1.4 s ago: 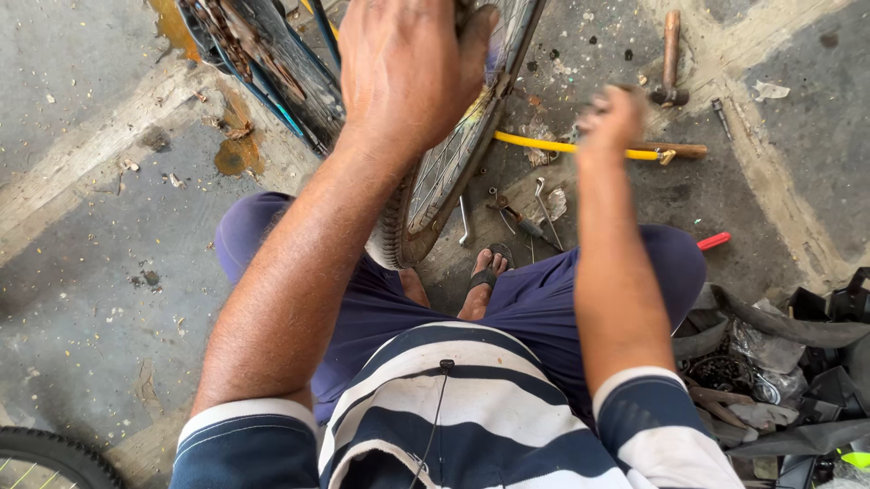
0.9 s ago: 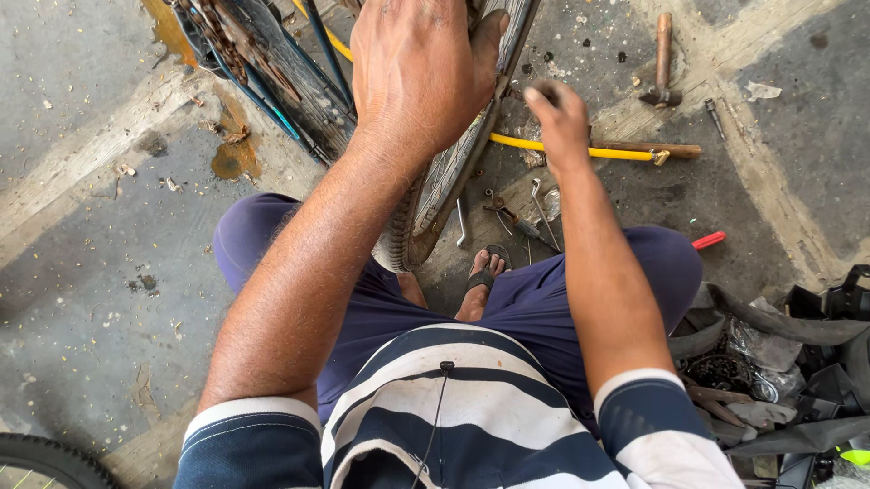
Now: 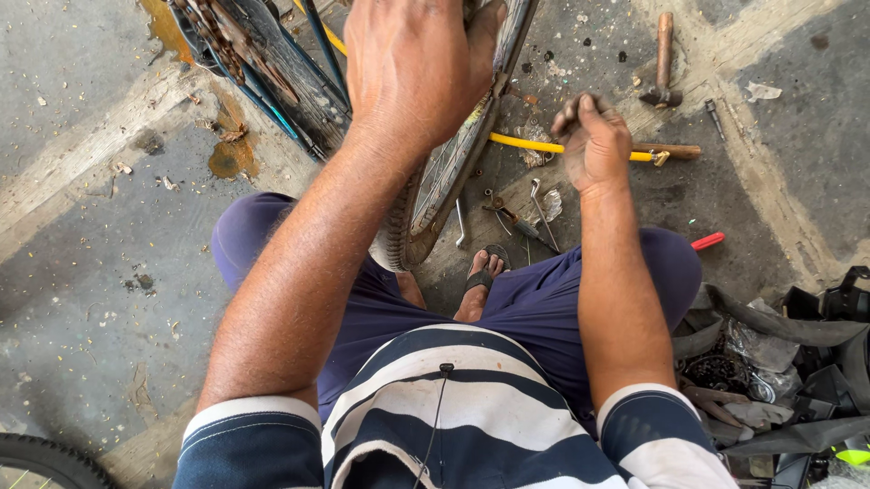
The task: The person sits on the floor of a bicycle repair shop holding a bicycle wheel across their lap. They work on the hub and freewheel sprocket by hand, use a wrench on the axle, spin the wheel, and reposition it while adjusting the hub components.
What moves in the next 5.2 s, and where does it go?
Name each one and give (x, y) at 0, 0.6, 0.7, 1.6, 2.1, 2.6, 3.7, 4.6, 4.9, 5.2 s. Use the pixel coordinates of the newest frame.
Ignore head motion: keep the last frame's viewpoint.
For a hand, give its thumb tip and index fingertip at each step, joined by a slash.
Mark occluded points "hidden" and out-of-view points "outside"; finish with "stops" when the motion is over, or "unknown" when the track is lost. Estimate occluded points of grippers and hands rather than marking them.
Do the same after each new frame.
left hand: (499, 13)/outside (521, 20)/outside (524, 18)/outside (468, 22)/outside (433, 32)/outside (476, 37)/outside (476, 38)/outside (475, 38)/outside (491, 39)/outside (491, 41)/outside
right hand: (574, 98)/(573, 104) (528, 94)/(527, 97) (530, 91)/(530, 95) (606, 137)/(624, 99) (609, 87)/(655, 34) (501, 96)/(507, 91) (518, 105)/(544, 92) (606, 64)/(598, 68) (508, 94)/(527, 85) (504, 96)/(525, 89)

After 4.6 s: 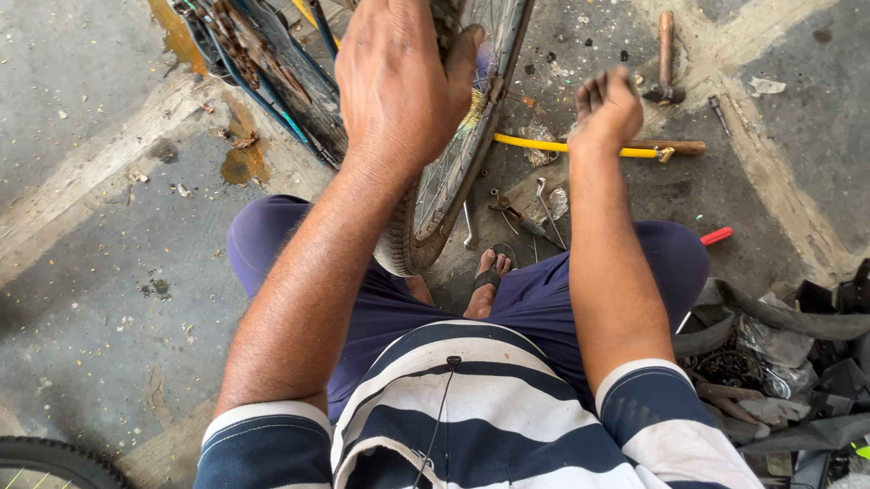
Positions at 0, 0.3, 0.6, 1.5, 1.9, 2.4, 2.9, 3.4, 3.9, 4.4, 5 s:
bicycle wheel with worn tyre: (462, 102) (466, 111) (464, 111) (468, 109) (468, 104) (522, 102) (560, 105) (562, 107) (566, 107) (567, 100) (550, 87)
left hand: (475, 38)/outside (491, 39)/outside (490, 41)/outside (495, 38)/outside (495, 36)/outside (477, 28)/(473, 3) (501, 82)/(498, 89) (494, 96)/(495, 95) (503, 107)/(512, 99) (517, 104)/(511, 105) (464, 69)/(475, 78)
right hand: (606, 62)/(598, 67) (510, 94)/(528, 85) (506, 96)/(527, 89) (551, 86)/(554, 84) (505, 92)/(510, 83) (560, 97)/(553, 77) (561, 115)/(566, 107) (575, 95)/(608, 69) (627, 155)/(768, 63) (631, 151)/(773, 47) (650, 135)/(783, 31)

